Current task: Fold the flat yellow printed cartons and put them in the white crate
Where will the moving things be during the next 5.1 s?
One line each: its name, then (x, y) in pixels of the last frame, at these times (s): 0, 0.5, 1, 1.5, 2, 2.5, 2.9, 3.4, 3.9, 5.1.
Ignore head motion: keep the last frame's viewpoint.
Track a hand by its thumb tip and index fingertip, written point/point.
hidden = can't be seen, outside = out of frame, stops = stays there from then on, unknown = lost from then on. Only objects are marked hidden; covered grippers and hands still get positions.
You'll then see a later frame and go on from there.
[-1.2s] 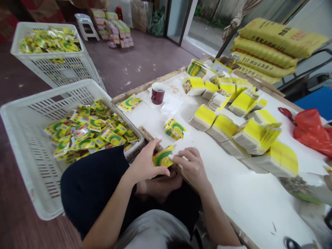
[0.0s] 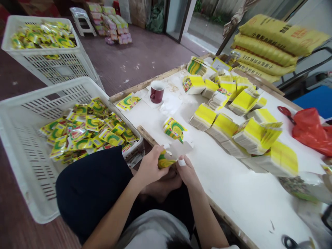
yellow printed carton: (167, 159) (166, 163) (166, 157) (164, 158) (162, 156) (106, 131) (103, 140) (103, 140) hidden hidden
yellow printed carton: (175, 130) (175, 130) (175, 130) (175, 130) (175, 130) (175, 130) (176, 130) (141, 151) (152, 149) (154, 149)
left hand: (167, 165)/(166, 147) (165, 170)/(168, 151) (164, 163)/(164, 150) (165, 164)/(159, 147) (165, 164)/(158, 146) (123, 142)/(128, 135) (137, 142)/(135, 142) (129, 152)/(148, 142) (133, 147)/(153, 141) (138, 147)/(142, 145)
right hand: (181, 156)/(171, 151) (171, 156)/(162, 148) unknown

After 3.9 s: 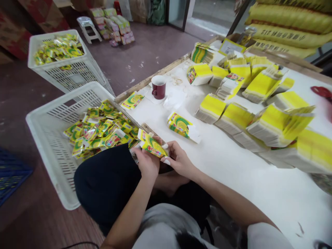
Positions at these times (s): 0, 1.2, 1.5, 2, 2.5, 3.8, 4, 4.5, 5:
yellow printed carton: (153, 145) (156, 145) (159, 157) (159, 154) (162, 153) (167, 147) (166, 146) (165, 143) (163, 147)
left hand: (135, 144)/(156, 137) (140, 144)/(145, 141) (165, 170)/(155, 143) (168, 156)/(153, 140) (174, 158)/(154, 138) (172, 155)/(163, 138) (170, 154)/(162, 136) (167, 149)/(152, 132) (159, 144)/(155, 135)
right hand: (160, 159)/(164, 150) (175, 148)/(168, 149) (172, 161)/(166, 159) (174, 152)/(176, 146) (175, 146)/(161, 150) (175, 153)/(168, 147) (172, 153)/(167, 144) (175, 151)/(173, 143) (173, 153)/(170, 145)

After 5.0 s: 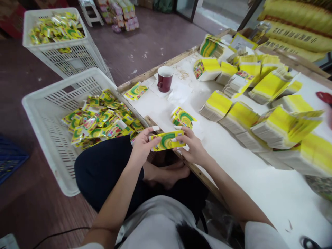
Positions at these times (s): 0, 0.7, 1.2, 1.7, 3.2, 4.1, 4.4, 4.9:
yellow printed carton: (183, 118) (184, 119) (182, 121) (156, 139) (170, 139) (168, 142) (171, 144) (114, 128)
left hand: (163, 138)/(158, 129) (138, 128)/(133, 129) (157, 137)/(157, 132) (144, 137)/(163, 135) (175, 152)/(160, 131) (171, 151)/(164, 135) (172, 154)/(166, 134) (142, 131)/(138, 129)
right hand: (175, 147)/(174, 140) (191, 131)/(192, 126) (186, 133)/(192, 130) (164, 156)/(168, 145) (186, 142)/(172, 140) (176, 146)/(168, 138) (176, 151)/(172, 143) (190, 130)/(191, 125)

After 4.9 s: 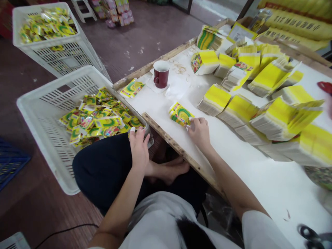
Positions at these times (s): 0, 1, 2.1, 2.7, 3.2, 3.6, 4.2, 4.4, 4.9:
yellow printed carton: (182, 116) (159, 139) (166, 144) (154, 136) (172, 151) (169, 143) (164, 143) (166, 145) (166, 142)
left hand: (139, 128)/(135, 126) (158, 139)/(155, 131) (167, 146)/(162, 134) (166, 140)/(146, 125) (176, 156)/(171, 140) (171, 152)/(164, 130) (166, 151)/(163, 134) (167, 155)/(164, 137) (168, 153)/(165, 134)
right hand: (188, 125)/(189, 120) (170, 145)/(172, 140) (173, 138)/(173, 143) (170, 138)/(168, 134) (169, 144)/(158, 134) (174, 144)/(163, 131) (169, 149)/(163, 139) (173, 156)/(166, 149) (173, 150)/(168, 147)

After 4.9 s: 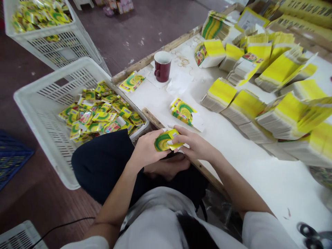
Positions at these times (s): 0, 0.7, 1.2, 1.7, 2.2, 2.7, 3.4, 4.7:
yellow printed carton: (185, 113) (185, 113) (183, 111) (152, 136) (157, 135) (154, 147) (167, 146) (172, 147)
left hand: (169, 150)/(166, 131) (172, 147)/(167, 131) (143, 126)/(140, 125) (142, 141)/(157, 127) (150, 139)/(158, 134) (164, 161)/(149, 126) (177, 151)/(158, 134) (176, 154)/(170, 139)
right hand: (175, 148)/(169, 145) (169, 148)/(169, 124) (187, 122)/(190, 118) (168, 147)/(172, 141) (165, 148)/(170, 140) (170, 148)/(165, 149) (167, 142)/(166, 142) (170, 139)/(162, 130)

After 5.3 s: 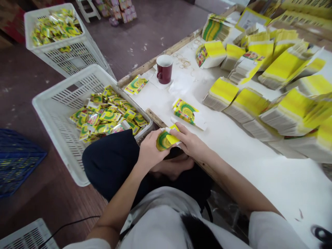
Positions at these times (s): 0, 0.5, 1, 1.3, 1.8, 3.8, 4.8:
yellow printed carton: (168, 138) (171, 137) (169, 139) (173, 139) (177, 137) hidden hidden
yellow printed carton: (187, 113) (187, 113) (187, 113) (187, 113) (187, 113) (185, 111) (154, 141)
left hand: (170, 146)/(164, 132) (173, 146)/(167, 130) (171, 146)/(164, 129) (172, 145)/(166, 131) (178, 146)/(169, 132) (128, 125)/(134, 119) (143, 135)/(155, 136)
right hand: (176, 141)/(168, 132) (177, 145)/(174, 141) (176, 142)/(168, 127) (176, 137)/(173, 122) (177, 140)/(177, 125) (189, 119)/(192, 115) (163, 154)/(170, 145)

